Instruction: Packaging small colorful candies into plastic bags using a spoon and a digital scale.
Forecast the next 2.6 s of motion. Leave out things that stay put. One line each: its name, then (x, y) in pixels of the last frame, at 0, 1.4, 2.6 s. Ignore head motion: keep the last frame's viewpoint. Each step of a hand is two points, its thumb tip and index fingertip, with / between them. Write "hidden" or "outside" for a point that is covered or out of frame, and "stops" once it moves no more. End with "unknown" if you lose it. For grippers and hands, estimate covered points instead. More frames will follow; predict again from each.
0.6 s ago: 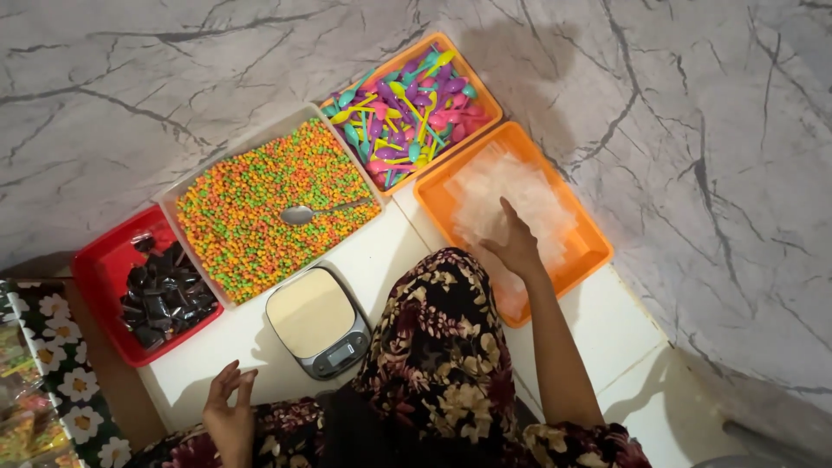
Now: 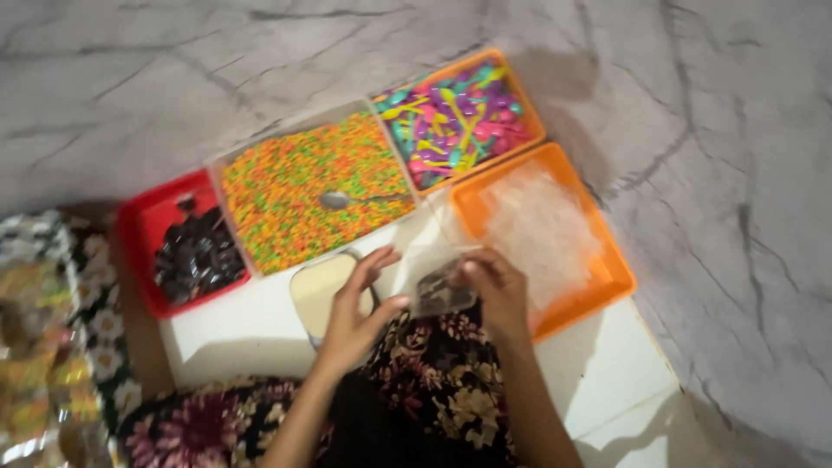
small clear plastic bag: (435, 266) (369, 291) (363, 314)
left hand: (410, 299)/(390, 246) (359, 329)/(362, 294) (388, 341)/(389, 289)
right hand: (471, 266)/(468, 255) (364, 304)/(369, 293) (378, 323)/(390, 323)

